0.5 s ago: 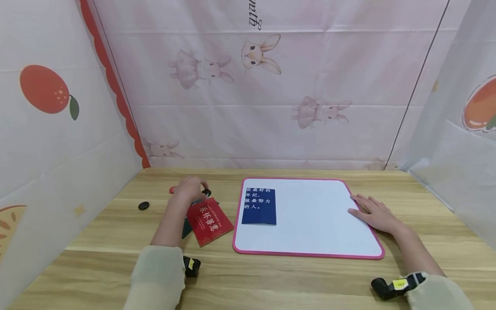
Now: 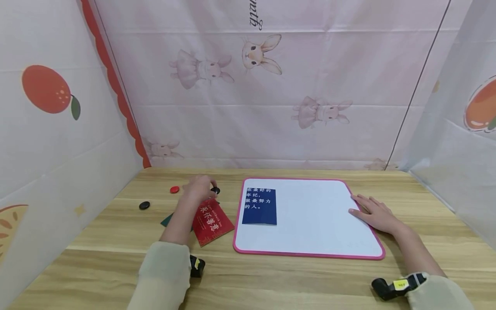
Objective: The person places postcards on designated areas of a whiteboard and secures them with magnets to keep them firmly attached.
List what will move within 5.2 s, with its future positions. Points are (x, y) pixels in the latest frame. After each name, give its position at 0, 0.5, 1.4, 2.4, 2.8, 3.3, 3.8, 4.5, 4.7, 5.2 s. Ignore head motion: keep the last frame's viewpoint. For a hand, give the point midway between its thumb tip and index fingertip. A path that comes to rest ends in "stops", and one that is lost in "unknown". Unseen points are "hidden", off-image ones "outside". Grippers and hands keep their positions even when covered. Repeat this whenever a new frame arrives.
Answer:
black round magnet: (215, 190) (224, 188) (239, 182) (255, 182) (259, 185) (261, 187) stops
left hand: (213, 191) (221, 189) (236, 186) (251, 186) (255, 187) (257, 188) (256, 190) (250, 183) (241, 181) (223, 189)

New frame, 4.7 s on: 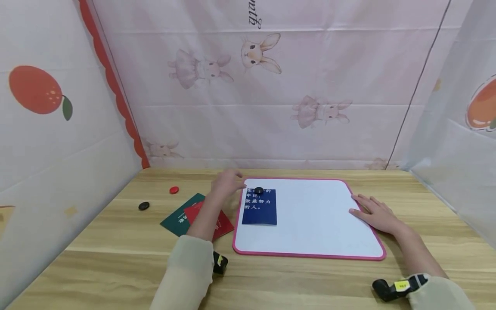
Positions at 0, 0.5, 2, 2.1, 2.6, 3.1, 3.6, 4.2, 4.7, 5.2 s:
red postcard: (217, 223) (217, 223) (208, 213) (208, 212) (203, 206) (206, 205) (208, 205) (214, 199) (223, 195) (234, 190)
left hand: (241, 182) (222, 190) (199, 202) (199, 202) (192, 198) (184, 195) (188, 195) (193, 189) (202, 186) (215, 180)

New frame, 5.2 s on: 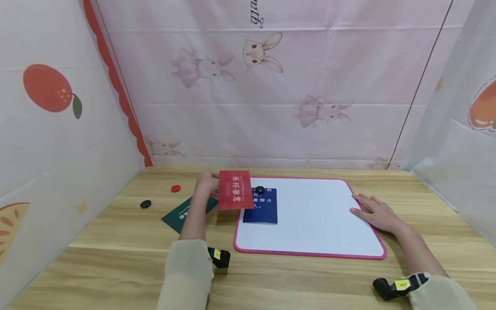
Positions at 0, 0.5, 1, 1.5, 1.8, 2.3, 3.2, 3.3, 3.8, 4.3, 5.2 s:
red postcard: (236, 189) (246, 190) (254, 191) (259, 188) (264, 189) (271, 190) (285, 194) (286, 194) (291, 197) (295, 200) (299, 203)
left hand: (217, 179) (227, 180) (236, 180) (240, 177) (245, 178) (251, 179) (264, 181) (265, 182) (269, 184) (274, 187) (278, 190)

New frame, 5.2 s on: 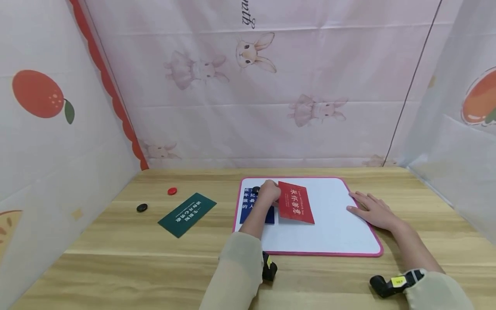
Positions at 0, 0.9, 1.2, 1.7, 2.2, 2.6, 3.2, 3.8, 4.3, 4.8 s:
left hand: (274, 190) (275, 194) (275, 194) (276, 196) (275, 195) (275, 194) (274, 194) (266, 186) (243, 179) (220, 183)

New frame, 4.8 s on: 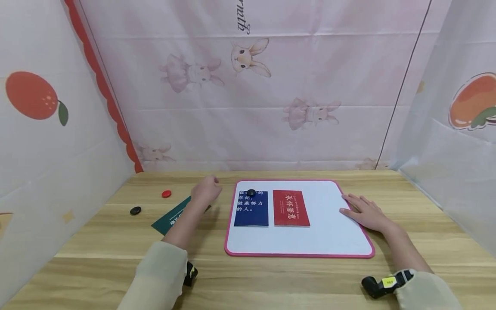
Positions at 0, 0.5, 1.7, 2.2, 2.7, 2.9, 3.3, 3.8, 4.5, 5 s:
black round magnet: (136, 210) (136, 210) hidden hidden (136, 209) (136, 208) (141, 201) (148, 198) (159, 195) (169, 194)
left hand: (215, 185) (196, 188) (140, 205) unknown

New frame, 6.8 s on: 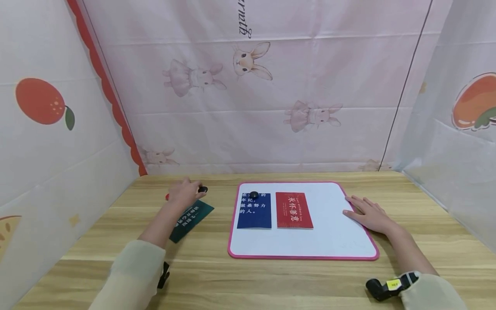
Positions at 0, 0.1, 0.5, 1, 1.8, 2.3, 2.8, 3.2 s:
black round magnet: (202, 189) (205, 189) (211, 188) (218, 187) (231, 184) (239, 183) (246, 184) (252, 184)
left hand: (200, 189) (203, 189) (209, 188) (216, 188) (229, 186) (236, 186) (243, 186) (249, 186)

